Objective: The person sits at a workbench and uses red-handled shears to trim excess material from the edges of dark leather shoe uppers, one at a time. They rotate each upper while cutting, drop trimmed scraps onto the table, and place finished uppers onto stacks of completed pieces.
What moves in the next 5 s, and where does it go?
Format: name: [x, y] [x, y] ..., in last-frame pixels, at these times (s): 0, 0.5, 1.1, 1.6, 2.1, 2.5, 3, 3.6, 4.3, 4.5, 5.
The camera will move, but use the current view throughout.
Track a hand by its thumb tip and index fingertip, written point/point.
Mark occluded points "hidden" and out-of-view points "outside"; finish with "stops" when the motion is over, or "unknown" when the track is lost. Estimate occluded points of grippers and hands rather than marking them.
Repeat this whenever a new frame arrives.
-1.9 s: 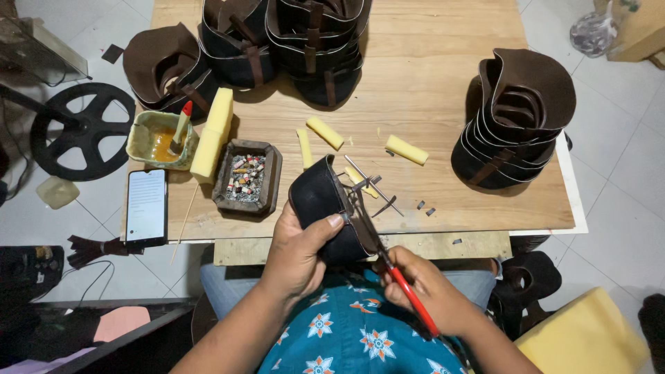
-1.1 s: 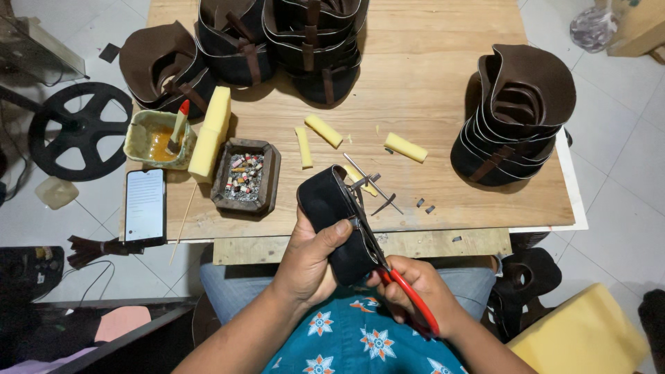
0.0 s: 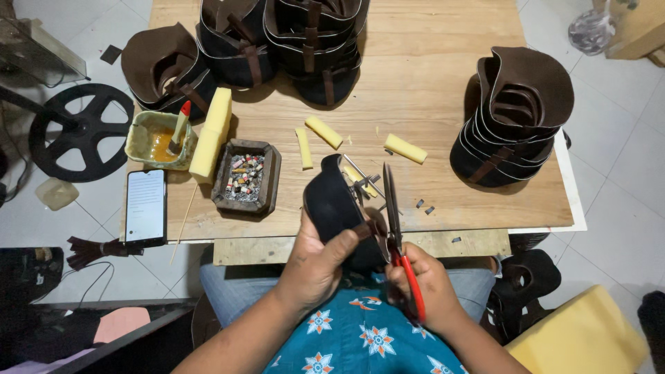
red-handled shears: [397, 245] [382, 254] [382, 254] [384, 254] [394, 253] [481, 222] [515, 107] [436, 190] [438, 186] [440, 187] [437, 194]
black and brown leather shoe upper: [341, 213] [324, 201] [325, 204] [324, 203] [328, 204] [384, 187] [515, 90] [523, 91] stops
black and brown leather shoe upper: [315, 10] [315, 10] [315, 10] [315, 10] [315, 10] [315, 10] [315, 10] [315, 10] outside [423, 70] [409, 139]
black and brown leather shoe upper: hidden hidden hidden hidden hidden hidden hidden hidden hidden [375, 125] [362, 171]
black and brown leather shoe upper: hidden hidden hidden hidden hidden hidden hidden hidden hidden [364, 156] [356, 193]
left hand: [354, 234]/[340, 186] [352, 222]/[332, 179] [352, 222]/[335, 183] [345, 221]/[326, 182] [341, 229]/[327, 184] [383, 277]/[381, 230] [333, 239]/[323, 205] [336, 199]/[337, 177] [335, 70]/[338, 56] [353, 163]/[361, 156] [348, 195]/[360, 179]
right hand: [387, 266]/[387, 266] [378, 290]/[383, 272] [378, 289]/[378, 273] [377, 289]/[383, 271] [384, 280]/[383, 267] [424, 245]/[434, 222] [513, 128]/[534, 109] [423, 202]/[444, 195] [427, 199]/[449, 192] [428, 199]/[448, 193] [417, 211]/[432, 192]

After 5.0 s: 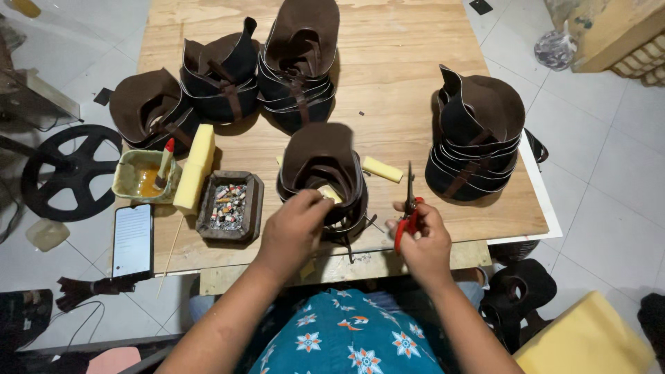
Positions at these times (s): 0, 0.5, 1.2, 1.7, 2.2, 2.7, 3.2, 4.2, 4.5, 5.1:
red-handled shears: [408, 211] [423, 208] [398, 253] [382, 279] [379, 279] [376, 281] [375, 286] [372, 279] [374, 280] [407, 241]
black and brown leather shoe upper: [321, 169] [363, 180] [255, 214] [296, 221] [293, 218] [302, 215] [294, 218] [288, 213] [271, 210] [305, 209]
black and brown leather shoe upper: [322, 195] [342, 181] stops
left hand: [322, 217]/[331, 202] [333, 233]/[311, 193] [309, 242]/[299, 174] [331, 234]/[320, 195] [330, 234]/[319, 196] [336, 246]/[329, 211] [316, 234]/[318, 204] [314, 234]/[313, 202] [291, 231]/[292, 189] [349, 255]/[350, 229]
right hand: [391, 228]/[404, 210] [387, 219]/[404, 206] [380, 284]/[404, 255] [388, 311]/[369, 289] [391, 311]/[368, 300] [389, 312]/[367, 302] [383, 312]/[368, 308] [386, 303]/[366, 302] [374, 311]/[368, 298] [367, 255]/[385, 230]

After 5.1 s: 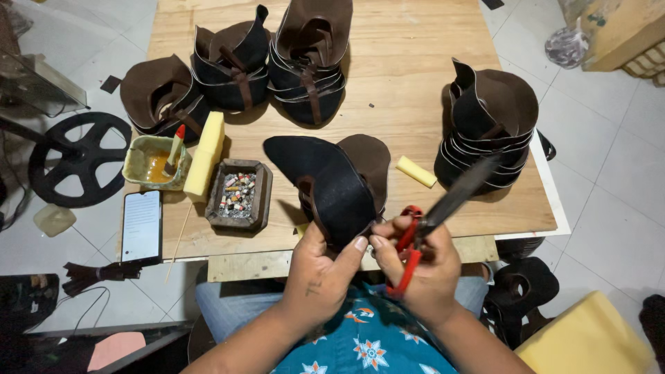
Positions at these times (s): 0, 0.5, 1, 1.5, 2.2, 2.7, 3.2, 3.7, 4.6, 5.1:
red-handled shears: [421, 231] [385, 271] [376, 269] [374, 268] [376, 276] [378, 273] [391, 267] [384, 267] [461, 242] [577, 89]
black and brown leather shoe upper: [330, 189] [299, 196] [319, 217] [322, 217] [326, 217] [333, 222] [326, 208] [328, 208] [412, 182] [617, 49]
left hand: [363, 242]/[365, 216] [306, 202]/[299, 168] [335, 224]/[317, 184] [338, 224]/[317, 184] [341, 237]/[327, 192] [351, 248]/[340, 205] [344, 234]/[329, 189] [353, 236]/[338, 192] [357, 241]/[358, 203] [333, 230]/[329, 204]
right hand: [379, 243]/[399, 219] [386, 295]/[381, 283] [383, 293]/[367, 291] [390, 287]/[366, 293] [379, 297]/[368, 293] [374, 293]/[369, 284] [382, 290]/[374, 270] [376, 294]/[374, 282] [425, 260]/[445, 232] [568, 113]/[589, 88]

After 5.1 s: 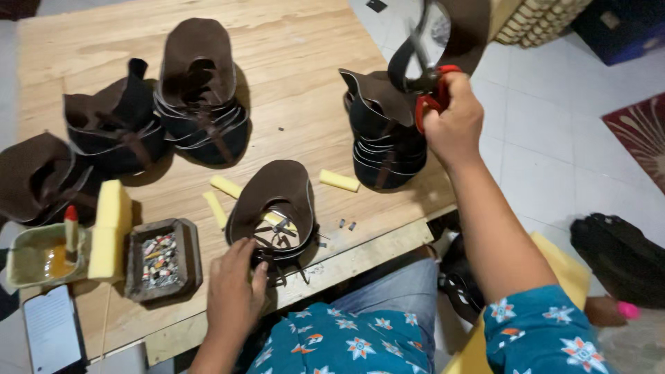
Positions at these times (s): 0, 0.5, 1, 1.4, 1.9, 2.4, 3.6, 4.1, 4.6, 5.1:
red-handled shears: [430, 81] [323, 229] [325, 210] [320, 240] [307, 296] [306, 299] [303, 298] [336, 255] [332, 268] [306, 309]
black and brown leather shoe upper: [445, 44] [365, 107] stops
black and brown leather shoe upper: [272, 208] [272, 208] [268, 190] [211, 243] [203, 261] [208, 261] [229, 267] [219, 264] [233, 251] [210, 269]
left hand: [264, 268]/[252, 243] [262, 261]/[262, 254] [261, 264]/[201, 235] [253, 281]/[246, 244] [232, 277]/[220, 242] [240, 284]/[229, 245] [250, 292]/[228, 242] [234, 308]/[236, 257] [274, 298]/[266, 270] [219, 279]/[208, 239]
right hand: [431, 102]/[438, 79] [325, 240]/[321, 219] [304, 226]/[312, 208] [310, 276]/[303, 246] [307, 323]/[305, 313] [308, 327]/[307, 317] [311, 321]/[307, 323] [317, 296]/[318, 268] [304, 298]/[305, 271] [300, 341]/[301, 322]

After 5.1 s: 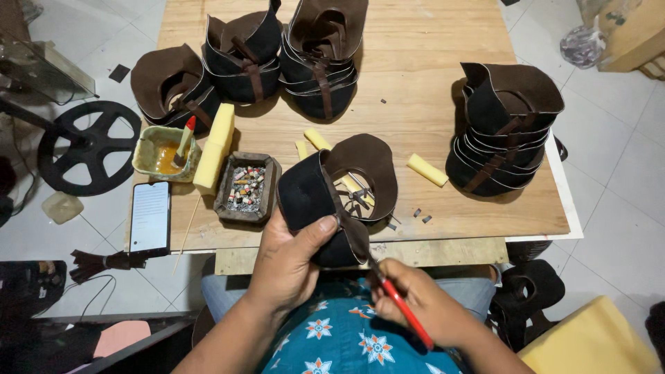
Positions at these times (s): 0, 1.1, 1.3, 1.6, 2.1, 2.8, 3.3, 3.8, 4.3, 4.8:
red-handled shears: [382, 280] [379, 275] [378, 275] [379, 275] [392, 268] [437, 245] [560, 82] [490, 100] [368, 214] [417, 204]
black and brown leather shoe upper: [320, 210] [332, 224] [333, 225] [334, 226] [327, 212] [378, 189] [567, 46] [509, 52] [412, 119] [412, 119]
left hand: [331, 222]/[327, 181] [353, 239]/[336, 194] [356, 243]/[341, 199] [356, 246]/[343, 203] [354, 233]/[343, 189] [384, 272]/[379, 225] [353, 241]/[343, 199] [340, 242]/[335, 203] [333, 239]/[326, 219] [357, 253]/[338, 208]
right hand: [371, 307]/[372, 291] [370, 295]/[364, 287] [370, 297]/[364, 290] [369, 295]/[363, 286] [381, 293]/[380, 281] [398, 277]/[413, 242] [547, 111]/[563, 95] [501, 114]/[501, 101] [373, 228]/[376, 209] [383, 225]/[396, 212]

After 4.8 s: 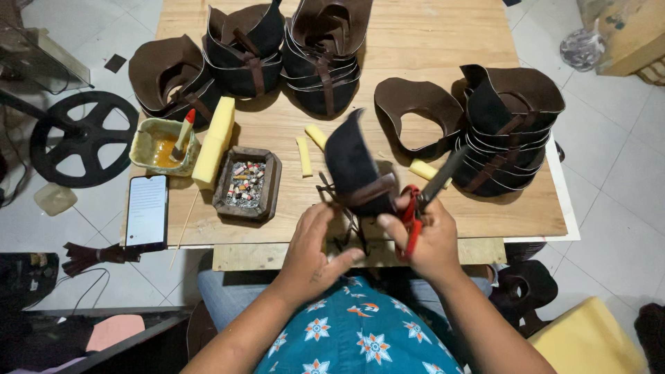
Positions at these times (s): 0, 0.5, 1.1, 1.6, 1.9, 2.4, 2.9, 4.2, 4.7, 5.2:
red-handled shears: [420, 204] [392, 259] [387, 275] [385, 275] [384, 273] [425, 235] [400, 262] [378, 272] [377, 270] [385, 268]
black and brown leather shoe upper: [359, 171] [311, 210] [317, 212] [324, 210] [330, 216] [330, 199] [324, 199] [326, 225] [333, 236] [324, 212]
left hand: [358, 251]/[340, 206] [341, 238]/[338, 198] [341, 235]/[340, 199] [349, 244]/[349, 201] [353, 255]/[354, 210] [339, 240]/[347, 212] [357, 241]/[355, 229] [340, 228]/[327, 194] [348, 239]/[337, 205] [340, 227]/[333, 194]
right hand: [385, 223]/[398, 211] [382, 285]/[378, 264] [390, 299]/[380, 299] [389, 303]/[378, 300] [392, 300]/[379, 299] [393, 271]/[399, 242] [367, 272]/[375, 248] [368, 290]/[372, 292] [372, 290]/[364, 286] [373, 291]/[375, 278]

